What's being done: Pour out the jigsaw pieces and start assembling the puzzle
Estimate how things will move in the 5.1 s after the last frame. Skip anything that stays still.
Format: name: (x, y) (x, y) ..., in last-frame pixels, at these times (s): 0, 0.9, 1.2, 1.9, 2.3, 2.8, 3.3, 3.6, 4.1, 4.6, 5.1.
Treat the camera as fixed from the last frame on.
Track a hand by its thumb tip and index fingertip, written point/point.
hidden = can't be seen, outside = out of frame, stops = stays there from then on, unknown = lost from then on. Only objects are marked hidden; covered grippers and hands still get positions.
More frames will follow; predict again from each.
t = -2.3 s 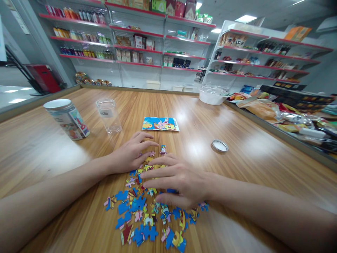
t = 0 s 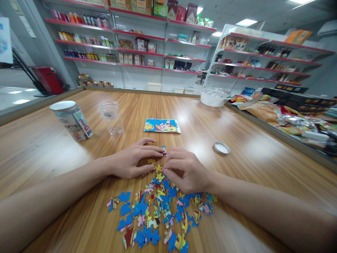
pink patterned jigsaw piece: hidden (184, 181) (181, 181) (176, 172) stops
blue jigsaw piece with pink tip: hidden hidden hidden hidden hidden hidden hidden hidden (179, 193) (179, 161) (174, 157)
left hand: (154, 169)/(168, 158) (154, 174)/(165, 162) (154, 164)/(158, 162) (154, 171)/(168, 157) stops
right hand: (166, 170)/(165, 176) (184, 183)/(179, 175) (182, 187)/(181, 180) (178, 172)/(174, 168) (179, 172)/(174, 170) (195, 203)/(195, 185) (193, 202)/(182, 189) (185, 214)/(181, 202) (181, 201)/(185, 195) (177, 159)/(186, 162) (175, 162)/(174, 155)

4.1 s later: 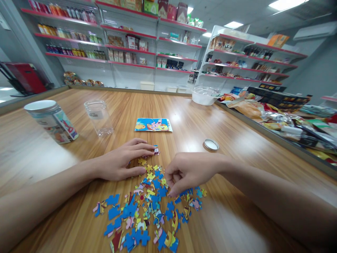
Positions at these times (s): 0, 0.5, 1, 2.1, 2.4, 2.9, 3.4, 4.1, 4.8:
blue jigsaw piece with pink tip: (169, 191) (170, 159) (165, 156) (164, 156) (162, 156) (161, 156) (161, 155) (166, 156) (166, 155)
left hand: (145, 171)/(158, 156) (145, 172)/(158, 156) (145, 174)/(159, 155) (147, 172)/(159, 153) stops
right hand: (171, 199)/(176, 192) (168, 157)/(177, 160) (166, 161)/(165, 154) (168, 158)/(166, 154) (166, 158)/(163, 152) (165, 158)/(160, 155) (165, 158)/(159, 151) (168, 158)/(162, 153) (196, 174)/(196, 174)

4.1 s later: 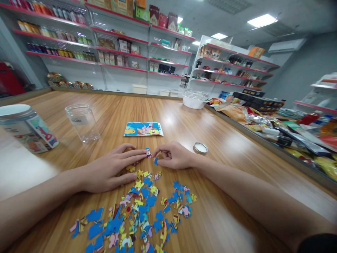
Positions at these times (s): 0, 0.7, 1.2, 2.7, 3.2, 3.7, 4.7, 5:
pile of loose jigsaw pieces: (137, 216) (137, 216) (137, 216) (126, 225) (124, 225) (123, 228) (124, 228) (124, 231)
right hand: (159, 163)/(153, 158) (186, 179)/(186, 179) (188, 181)/(184, 183) (133, 241)/(129, 232) outside/(116, 252) (132, 251)/(119, 251) outside (133, 249)/(135, 246)

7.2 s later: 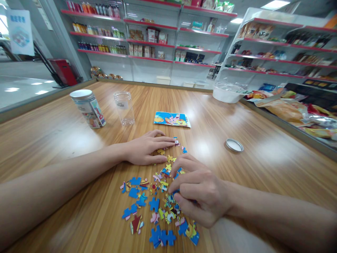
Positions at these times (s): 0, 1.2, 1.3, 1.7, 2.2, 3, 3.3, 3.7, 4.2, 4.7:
left hand: (167, 161)/(179, 145) (162, 148)/(175, 140) (160, 150)/(175, 142) (146, 137)/(160, 124) (158, 153)/(170, 147) (155, 175)/(158, 164) (152, 178)/(162, 169) (155, 177)/(161, 162) (156, 168)/(158, 155) (158, 154)/(163, 152)
right hand: (177, 195)/(185, 205) (174, 183)/(180, 194) (174, 183)/(181, 194) (174, 185)/(180, 194) (173, 176)/(179, 184) (172, 176)/(169, 179) (176, 167)/(177, 174) (176, 166)/(180, 172) (165, 185)/(155, 162) (166, 187)/(159, 163)

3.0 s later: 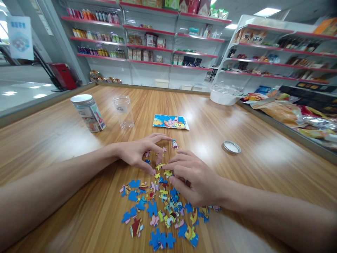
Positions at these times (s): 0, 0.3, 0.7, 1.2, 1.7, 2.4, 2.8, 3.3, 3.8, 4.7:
pink and yellow jigsaw piece: hidden hidden hidden hidden hidden hidden (164, 156) (170, 155) (174, 155) (175, 154)
left hand: (154, 177)/(157, 167) (151, 181)/(161, 172) (154, 179)/(160, 164) (156, 171)/(157, 158) (157, 156)/(162, 155) (161, 153)/(161, 154) (163, 150)/(173, 144) (163, 155)/(175, 146) (164, 157)/(175, 146) (163, 163)/(176, 158)
right hand: (171, 178)/(168, 181) (174, 169)/(175, 176) (175, 168)/(179, 175) (164, 188)/(154, 165) (165, 189)/(158, 166) (160, 204)/(170, 170) (172, 172)/(163, 159) (177, 157)/(171, 158) (176, 158)/(173, 155) (178, 155)/(175, 155)

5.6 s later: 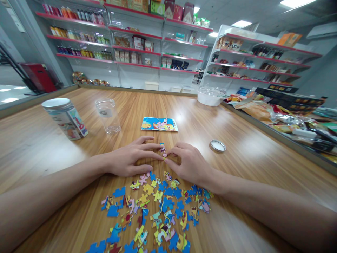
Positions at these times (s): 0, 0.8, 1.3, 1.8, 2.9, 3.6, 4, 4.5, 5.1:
left hand: (152, 170)/(165, 161) (151, 171)/(165, 156) (151, 171)/(166, 154) stops
right hand: (167, 159)/(167, 157) (166, 158)/(167, 156) (167, 157)/(166, 156) (168, 157)/(164, 156) (170, 157)/(164, 154) (172, 156)/(167, 150) (170, 156)/(165, 151) stops

